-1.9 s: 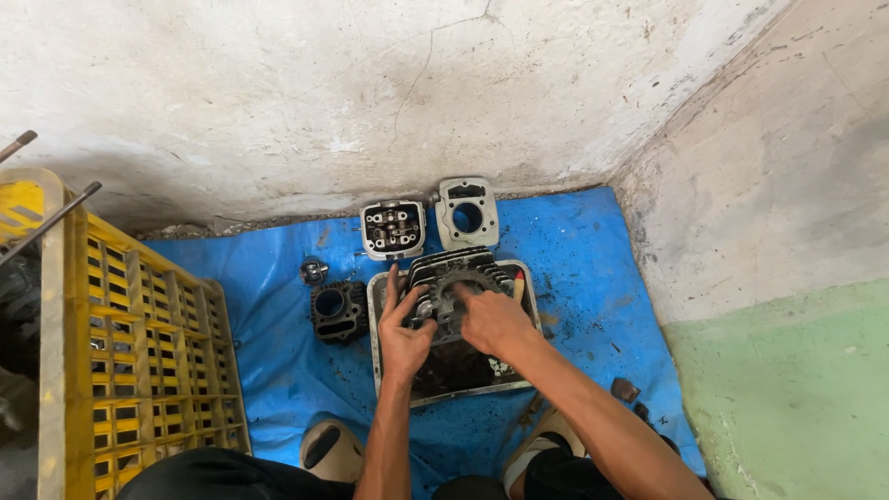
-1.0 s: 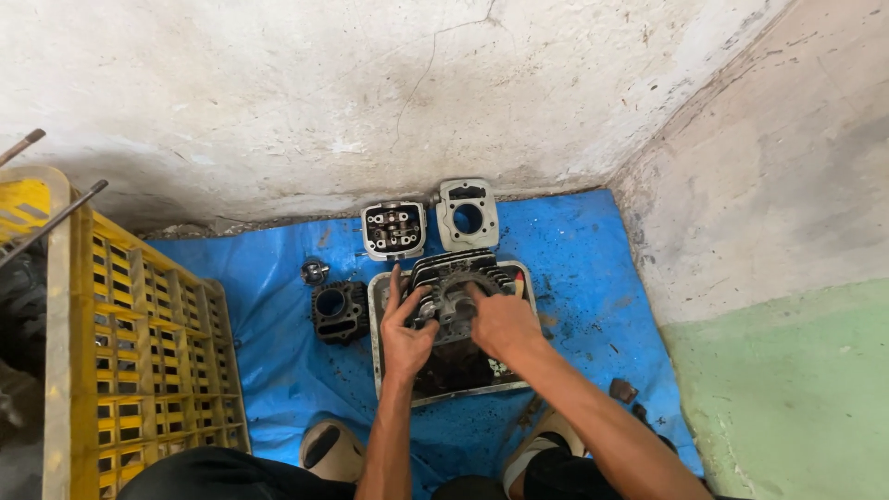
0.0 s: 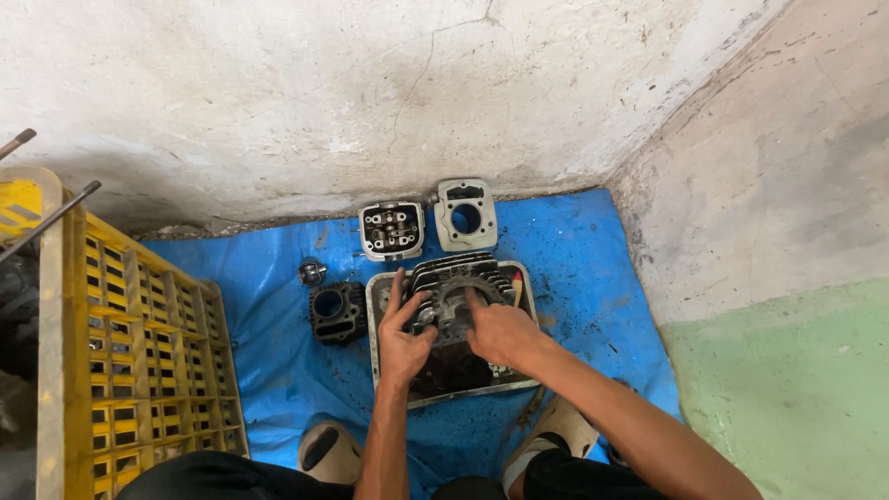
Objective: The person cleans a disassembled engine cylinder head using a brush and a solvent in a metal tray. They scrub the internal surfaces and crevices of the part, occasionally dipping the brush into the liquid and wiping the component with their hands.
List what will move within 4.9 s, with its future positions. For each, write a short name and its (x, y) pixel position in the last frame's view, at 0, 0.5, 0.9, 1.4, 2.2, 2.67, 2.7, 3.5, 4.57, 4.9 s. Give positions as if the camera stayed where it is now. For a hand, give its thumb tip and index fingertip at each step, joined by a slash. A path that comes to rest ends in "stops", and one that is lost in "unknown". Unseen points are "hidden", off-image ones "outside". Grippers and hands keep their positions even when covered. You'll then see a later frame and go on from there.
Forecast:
right hand: (473, 335)/(475, 284) (458, 339)/(453, 298) (466, 334)/(467, 298) (468, 329)/(473, 289) (470, 329)/(468, 285) (472, 324)/(481, 286) (471, 324)/(483, 285) (462, 326)/(463, 294) stops

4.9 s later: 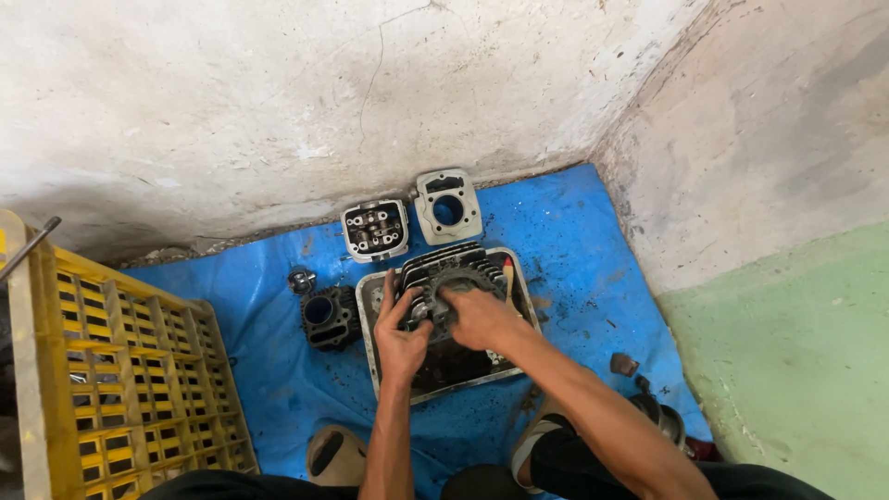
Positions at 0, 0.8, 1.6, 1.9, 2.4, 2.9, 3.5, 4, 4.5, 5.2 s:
right hand: (458, 326)/(444, 289) (463, 318)/(468, 277) (473, 316)/(474, 276) (468, 317)/(469, 272) (464, 328)/(461, 277) (458, 321)/(444, 287) (472, 315)/(462, 275) (459, 322)/(456, 278) (471, 325)/(443, 284) (459, 310)/(452, 274)

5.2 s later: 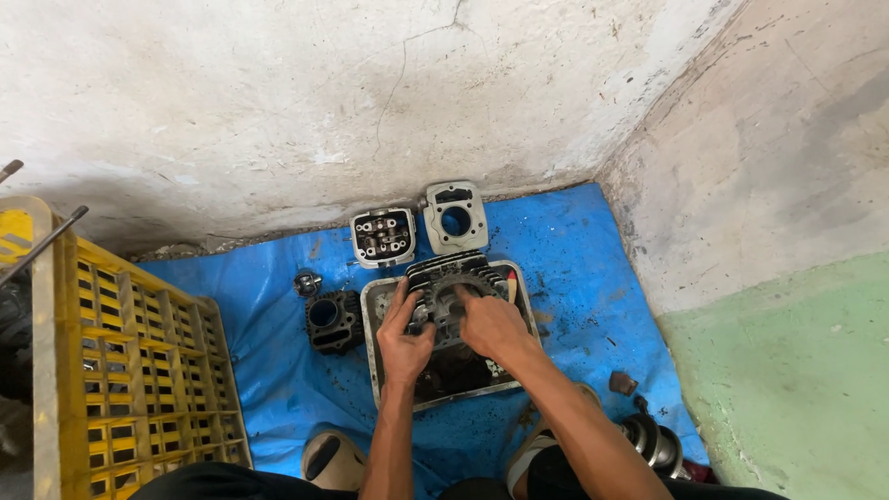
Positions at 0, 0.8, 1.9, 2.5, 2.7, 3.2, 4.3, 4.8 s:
left hand: (427, 324)/(420, 290) (430, 323)/(422, 291) (433, 325)/(426, 293) (434, 324)/(427, 291) (436, 323)/(429, 290) (426, 319)/(417, 287) (436, 318)/(427, 281) (407, 279)/(413, 264)
right hand: (465, 319)/(459, 284) (454, 311)/(445, 295) (445, 302)/(446, 298) (447, 301)/(449, 295) (449, 302)/(451, 295) (519, 240)/(513, 238) (518, 269)/(499, 264) (520, 297)/(513, 276)

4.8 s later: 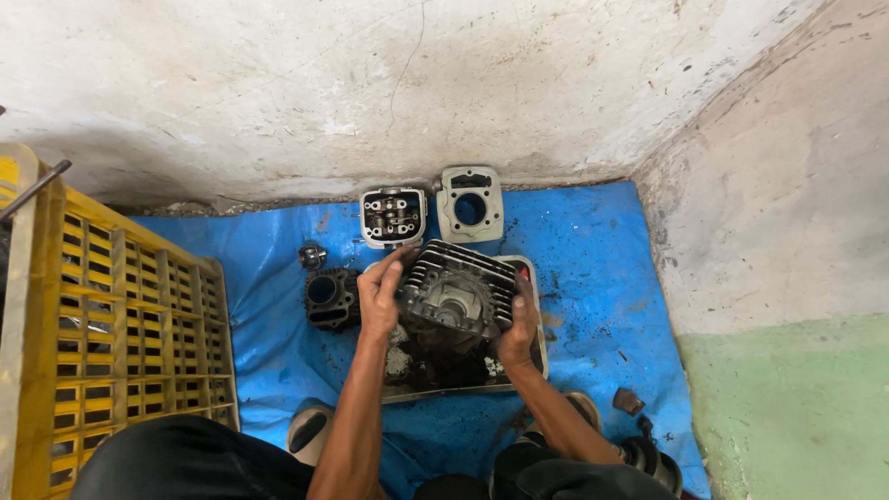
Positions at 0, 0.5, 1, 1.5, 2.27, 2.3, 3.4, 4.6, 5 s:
finned metal engine cylinder head: (457, 292) (457, 299) (447, 309) (438, 306) (440, 307) (440, 308) (444, 285) stops
left hand: (398, 264)/(408, 247) (402, 257)/(409, 248) (392, 263)/(396, 253) (419, 300)/(424, 297) (448, 278)/(414, 274) (446, 280)/(416, 276) (460, 270)/(450, 246) (468, 263)/(458, 241) (468, 259)/(455, 233)
right hand: (521, 297)/(518, 272) (503, 306)/(502, 280) (462, 305)/(475, 263) (450, 296)/(462, 274) (471, 297)/(463, 280) (473, 295)/(464, 280) (476, 292)/(478, 278) (476, 295)/(463, 277) (473, 289)/(456, 274)

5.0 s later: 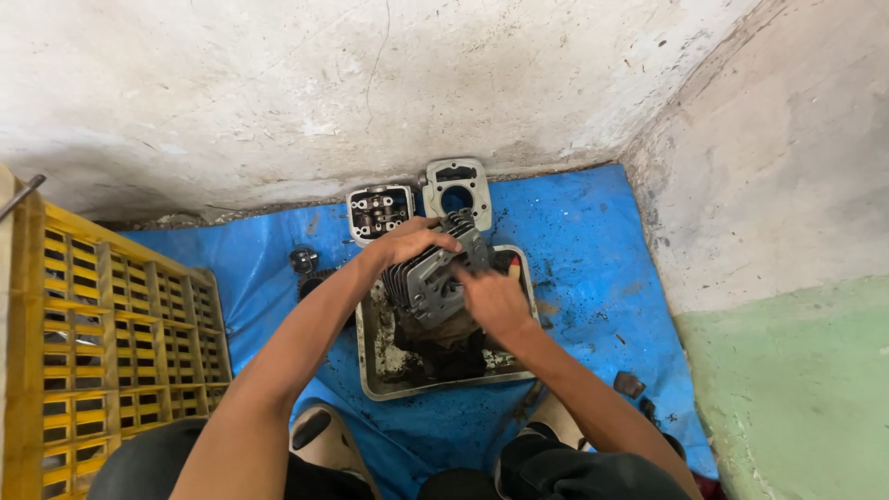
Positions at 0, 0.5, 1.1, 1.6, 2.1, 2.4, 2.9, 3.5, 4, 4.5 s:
right hand: (464, 281)/(445, 267) (463, 291)/(449, 261) (464, 281)/(454, 258) (483, 278)/(470, 262) (459, 285)/(455, 259) (464, 286)/(454, 260) (463, 286)/(455, 259) (463, 290)/(451, 261) (464, 289)/(453, 259) (458, 295)/(448, 267)

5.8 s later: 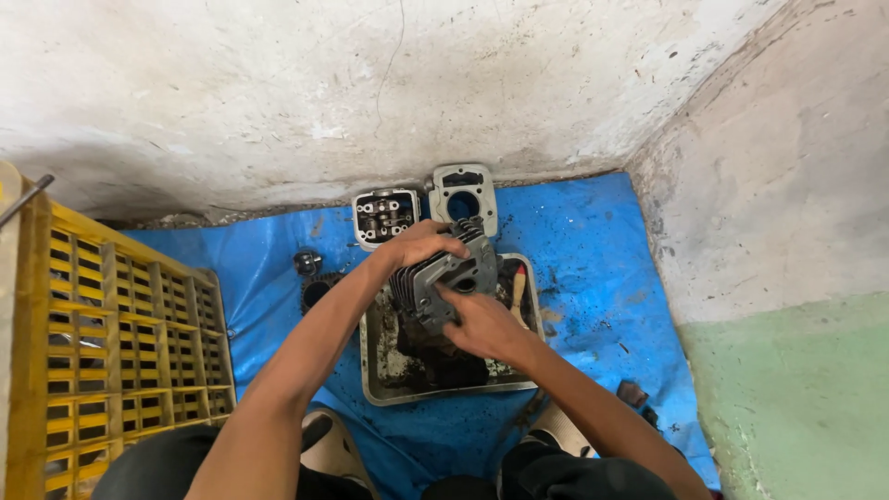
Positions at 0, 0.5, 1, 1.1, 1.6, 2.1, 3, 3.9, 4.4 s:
right hand: (448, 323)/(438, 284) (445, 303)/(439, 289) (444, 292)/(443, 283) (437, 298)/(435, 282) (435, 303)/(434, 285) (434, 298)/(432, 291) (472, 286)/(465, 264) (460, 291)/(469, 281) (457, 302)/(447, 275)

